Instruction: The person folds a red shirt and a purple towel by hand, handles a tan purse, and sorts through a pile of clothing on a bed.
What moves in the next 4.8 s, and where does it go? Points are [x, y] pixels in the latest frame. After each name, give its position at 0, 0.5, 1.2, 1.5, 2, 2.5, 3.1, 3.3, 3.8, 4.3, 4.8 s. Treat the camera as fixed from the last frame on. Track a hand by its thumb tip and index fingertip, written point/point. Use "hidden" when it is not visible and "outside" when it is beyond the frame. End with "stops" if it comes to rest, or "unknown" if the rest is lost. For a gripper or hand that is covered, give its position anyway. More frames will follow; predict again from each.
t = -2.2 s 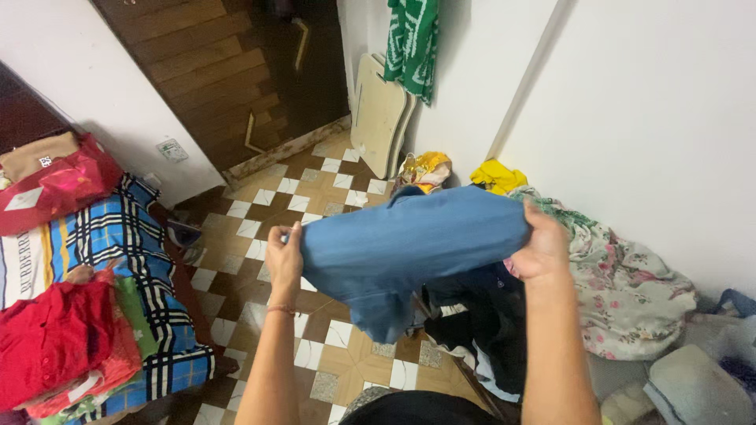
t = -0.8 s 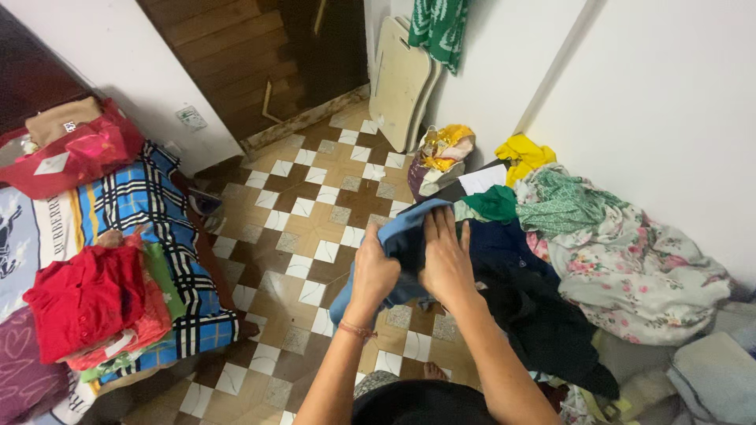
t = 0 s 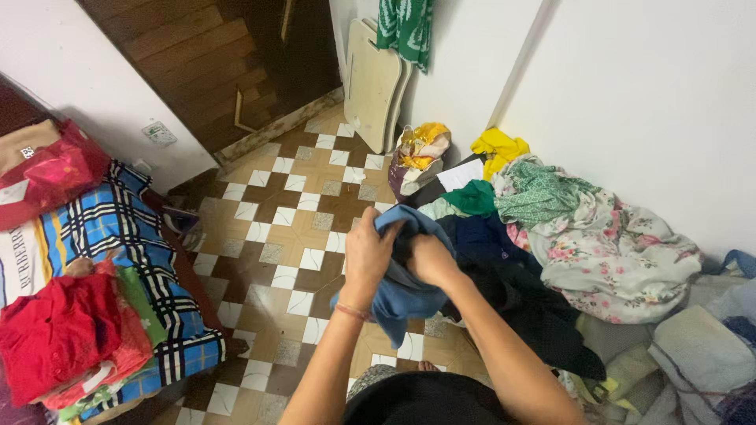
blue denim pants: [399, 277] [423, 269] [429, 264] [425, 268] [408, 273] [405, 272] [423, 241] [434, 276] [446, 277] [429, 262] [416, 256]
left hand: [402, 220]/[382, 222] [394, 267]/[373, 220] [410, 254]/[399, 240] [392, 228]/[401, 232] [393, 235]/[400, 244] [384, 244]/[394, 236] [444, 285]/[431, 259] [423, 290]/[416, 273] [440, 262]/[435, 256] [421, 235]/[414, 237] [381, 182]/[380, 195]
right hand: [406, 254]/[405, 253] [450, 214]/[448, 217] [453, 227]/[462, 235] [453, 234]/[453, 243] [411, 252]/[415, 245] [413, 260]/[418, 254] [433, 241]/[438, 250] [443, 238]/[446, 245] [444, 234]/[447, 239] [436, 238]/[452, 220] [455, 258]/[470, 243]

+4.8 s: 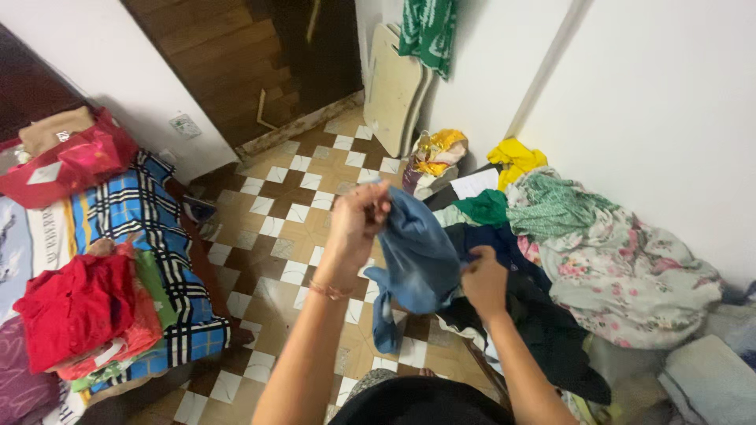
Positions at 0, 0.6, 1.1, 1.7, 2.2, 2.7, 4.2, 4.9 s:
blue denim pants: [413, 257] [402, 253] [472, 268] [469, 257] [434, 273] [416, 291] [502, 235] [435, 239]
left hand: [382, 182]/[381, 195] [452, 293]/[451, 304] [424, 274]/[420, 254] [438, 252]/[432, 244] [423, 255]/[412, 256] [418, 239]/[410, 246] [380, 269]/[417, 283] [312, 165]/[344, 161]
right hand: [456, 262]/[472, 248] [463, 220]/[458, 220] [516, 205]/[518, 217] [518, 202]/[512, 205] [451, 224]/[450, 233] [430, 269]/[426, 264] [593, 197]/[567, 173] [670, 287]/[692, 295]

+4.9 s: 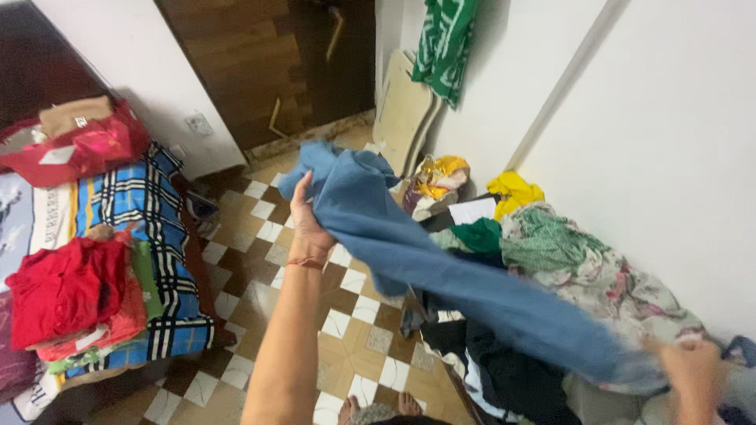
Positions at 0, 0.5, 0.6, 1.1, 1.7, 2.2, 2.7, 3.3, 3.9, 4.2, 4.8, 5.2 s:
blue denim pants: [419, 260] [403, 224] [411, 237] [448, 259] [420, 224] [317, 219] [234, 241] [95, 221] [107, 202] [106, 199] [78, 183] [63, 157]
left hand: [308, 175]/[340, 175] [420, 244]/[426, 215] [423, 267]/[424, 228] [377, 275]/[348, 216] [371, 162]/[368, 100] [234, 205]/[191, 161] [132, 160]/[123, 167] [94, 142]/[60, 92] [21, 134]/outside outside/[29, 134] [55, 186]/outside [45, 168]/[49, 147]
right hand: [646, 335]/[668, 346] [472, 223]/[430, 212] [470, 206]/[442, 199] [506, 214]/[481, 190] [463, 202]/[486, 135] [396, 148]/[400, 126] [304, 122]/[312, 101] [150, 164]/[144, 121] [212, 195]/[215, 177] [182, 212]/[194, 181] [134, 137]/[140, 135] [111, 122]/[155, 91]

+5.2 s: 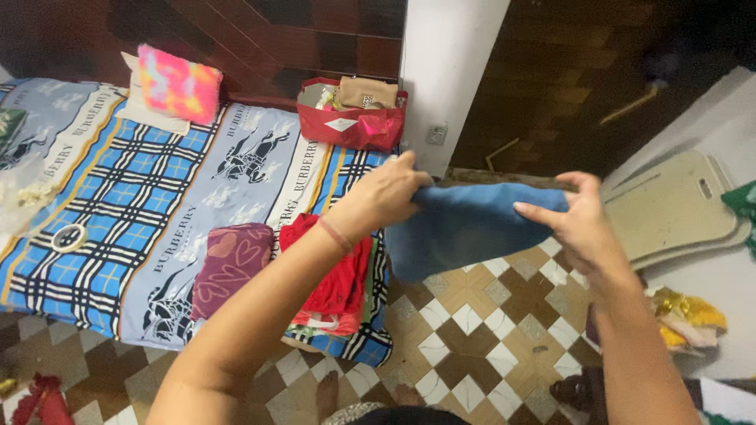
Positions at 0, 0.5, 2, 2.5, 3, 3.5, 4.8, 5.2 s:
blue denim pants: [467, 227] [447, 302] [292, 317] [255, 260] [234, 259] stops
left hand: [415, 208]/[427, 189] [455, 230]/[484, 200] [188, 275]/[245, 270] [212, 252]/[225, 246] [251, 323]/[238, 304] [372, 351]/[363, 304] outside outside
right hand: [521, 204]/[557, 175] [462, 265]/[471, 252] [334, 325]/[322, 325] [238, 293]/[251, 291] [306, 294]/[303, 285] outside/[444, 392] outside outside

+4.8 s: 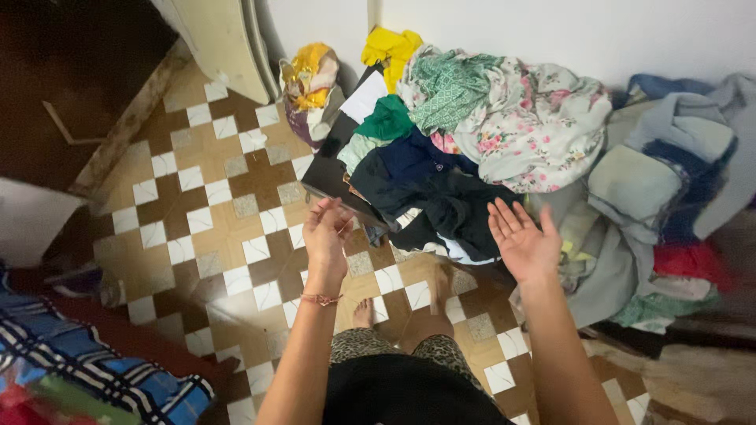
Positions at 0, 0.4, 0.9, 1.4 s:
black garment: [455, 213] [455, 213] [446, 216] [450, 228]
left hand: [336, 208]/[328, 200] [321, 210]/[324, 206] [334, 258]/[329, 253] [431, 249]/[391, 211]
right hand: [546, 205]/[515, 205] [436, 218]/[453, 205] [442, 208]/[447, 204] [468, 188]/[451, 181]

